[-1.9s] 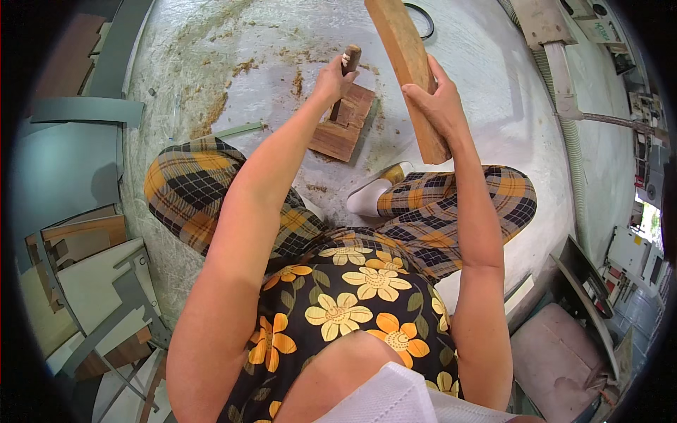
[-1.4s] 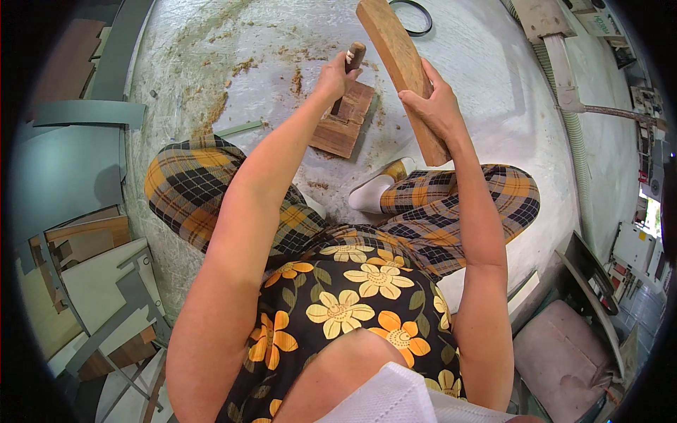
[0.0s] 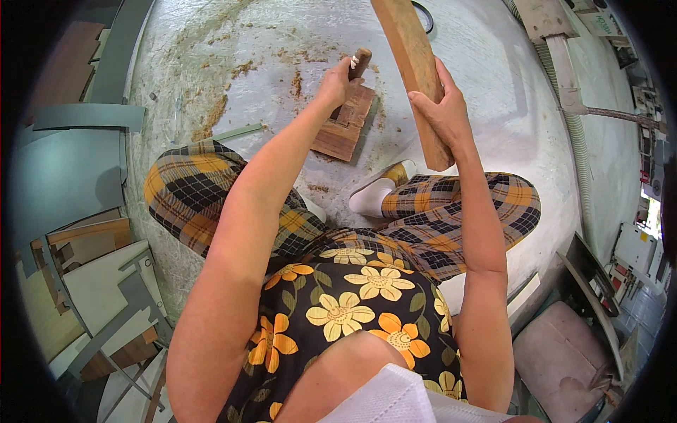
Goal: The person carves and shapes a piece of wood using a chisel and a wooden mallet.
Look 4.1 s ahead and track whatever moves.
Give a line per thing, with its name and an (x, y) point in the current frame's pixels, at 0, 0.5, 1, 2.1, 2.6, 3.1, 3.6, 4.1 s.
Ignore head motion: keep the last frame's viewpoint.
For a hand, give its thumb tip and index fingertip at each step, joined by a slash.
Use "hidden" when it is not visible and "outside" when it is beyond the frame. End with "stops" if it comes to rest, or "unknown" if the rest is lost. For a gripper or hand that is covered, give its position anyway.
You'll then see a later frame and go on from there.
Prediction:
wooden-handled chisel: (352, 76) (352, 76) (347, 78) (350, 83) (346, 85) (339, 92) stops
long light wooden mallet block: (418, 74) (413, 84) (397, 85) (409, 82) (415, 84) (409, 105) (409, 118) (404, 115)
left hand: (360, 80)/(352, 64) (362, 78)/(352, 65) (360, 78)/(349, 65) (361, 83)/(351, 68) (358, 86)/(349, 67) (347, 95)/(339, 79) stops
right hand: (410, 97)/(432, 60) (406, 98)/(429, 64) (399, 105)/(417, 67) (397, 104)/(419, 72) (408, 101)/(426, 69) (407, 130)/(422, 89) (401, 138)/(418, 99) (402, 136)/(419, 99)

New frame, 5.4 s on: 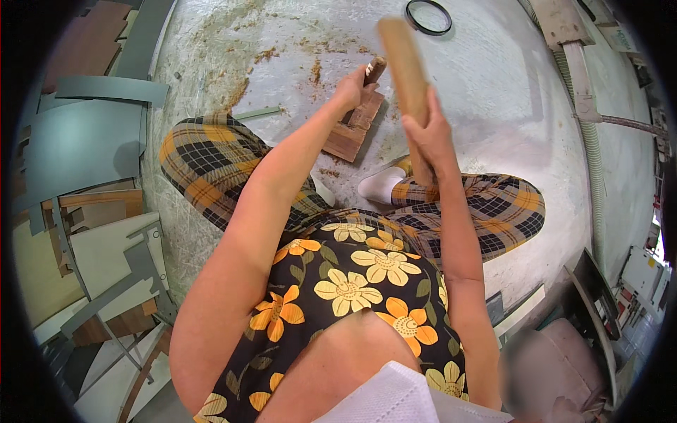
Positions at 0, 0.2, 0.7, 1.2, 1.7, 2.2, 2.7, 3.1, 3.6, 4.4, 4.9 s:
long light wooden mallet block: (410, 97) (408, 105) (411, 96) (413, 87) (412, 93) (399, 99) (400, 104) (408, 96) (412, 93) (403, 111) (417, 94)

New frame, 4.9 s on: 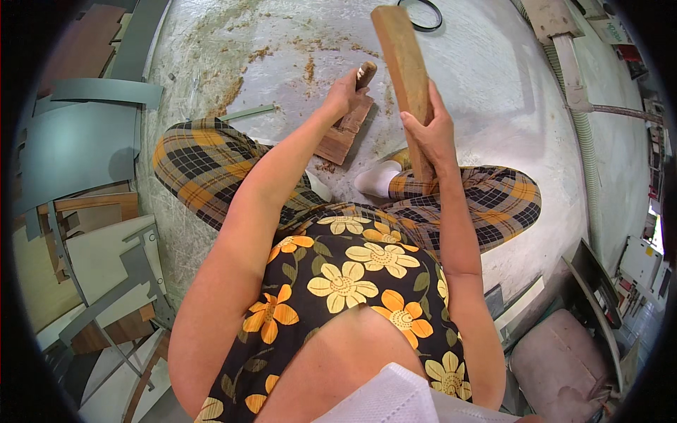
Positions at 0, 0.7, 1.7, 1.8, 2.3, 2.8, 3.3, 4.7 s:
wooden-handled chisel: (359, 86) (354, 88) (353, 94) (349, 92) (340, 78) (331, 98) (333, 99) (319, 82)
long light wooden mallet block: (410, 88) (393, 107) (408, 102) (408, 102) (409, 101) (394, 104) (395, 102) (402, 100)
notched dark wood workpiece: (344, 129) (344, 129) (344, 129) (344, 129) (344, 129) (344, 129) (344, 129) (346, 106)
left hand: (365, 89)/(358, 76) (364, 91)/(356, 81) (357, 100)/(352, 91) (354, 100)/(350, 89) (348, 81)/(341, 72) (341, 100)/(332, 96) (342, 104)/(336, 92) (323, 75)/(315, 73)
right hand: (403, 114)/(428, 79) (392, 125)/(411, 91) (403, 121)/(422, 90) unknown

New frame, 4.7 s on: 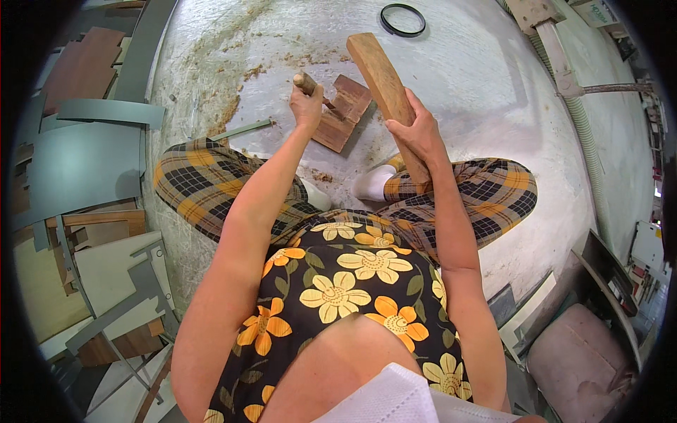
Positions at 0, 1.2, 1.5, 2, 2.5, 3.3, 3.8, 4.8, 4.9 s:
wooden-handled chisel: (315, 93) (325, 91) (329, 87) (322, 96) (320, 127) (328, 128) (333, 132) stops
long light wooden mallet block: (394, 104) (399, 104) (400, 103) (400, 99) (400, 91) (297, 163) (315, 165) (320, 174) (326, 158)
notched dark wood workpiece: (341, 113) (344, 112) (346, 113) (346, 113) (350, 112) (331, 102) stops
left hand: (319, 86)/(311, 85) (339, 89)/(333, 85) (338, 85)/(331, 84) (334, 96)/(326, 92) (332, 128)/(325, 118) (336, 136)/(327, 119) (343, 136)/(330, 120) (342, 144)/(330, 127) (340, 144)/(328, 128)
right hand: (391, 124)/(410, 90) (394, 123)/(415, 92) (395, 122)/(415, 92) (396, 118)/(415, 88) (394, 114)/(412, 81) (361, 183)/(335, 134) (368, 183)/(347, 141) (371, 188)/(348, 150) (372, 182)/(349, 145)

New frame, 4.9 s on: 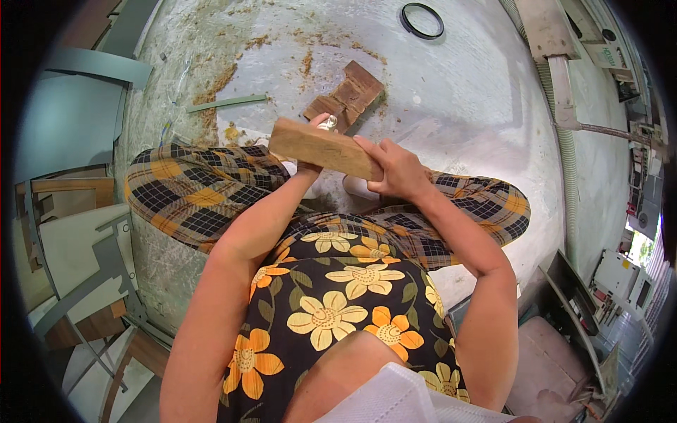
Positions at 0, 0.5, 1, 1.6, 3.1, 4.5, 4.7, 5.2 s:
long light wooden mallet block: (328, 150) (325, 165) (337, 123) (363, 98) (324, 146) (328, 145) stops
left hand: (339, 136)/(330, 116) (339, 139)/(332, 117) (333, 126)/(327, 110) (332, 121)/(325, 106) (329, 126)/(326, 108) (335, 126)/(333, 106) stops
right hand: (372, 183)/(357, 141) (371, 185)/(358, 146) (375, 171)/(370, 124) (392, 155)/(403, 107) (367, 182)/(356, 138) (369, 182)/(362, 138) stops

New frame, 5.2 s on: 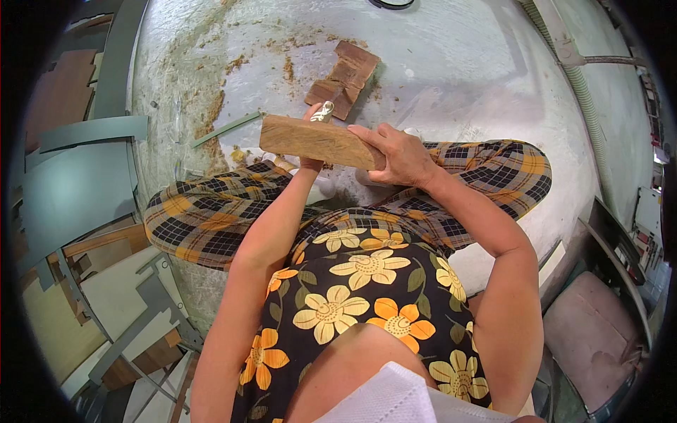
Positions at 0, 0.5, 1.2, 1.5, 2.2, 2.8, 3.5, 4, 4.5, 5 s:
wooden-handled chisel: (325, 111) (330, 110) (333, 108) (331, 109) (330, 107) (330, 107) (312, 104) (323, 109) stops
long light wooden mallet block: (323, 143) (328, 146) (330, 145) (330, 139) (387, 58) (398, 66) (396, 70) stops
left hand: (329, 122)/(321, 104) (327, 122)/(323, 105) (325, 122)/(321, 105) (321, 119)/(321, 104) (337, 117)/(326, 101) (336, 113)/(326, 97) (315, 106)/(304, 100) (333, 114)/(323, 102) stops
right hand: (373, 169)/(354, 127) (378, 169)/(357, 128) (377, 167)/(357, 127) (378, 166)/(359, 126) (404, 97)/(412, 61) (398, 86)/(403, 57) (392, 91)/(402, 67) stops

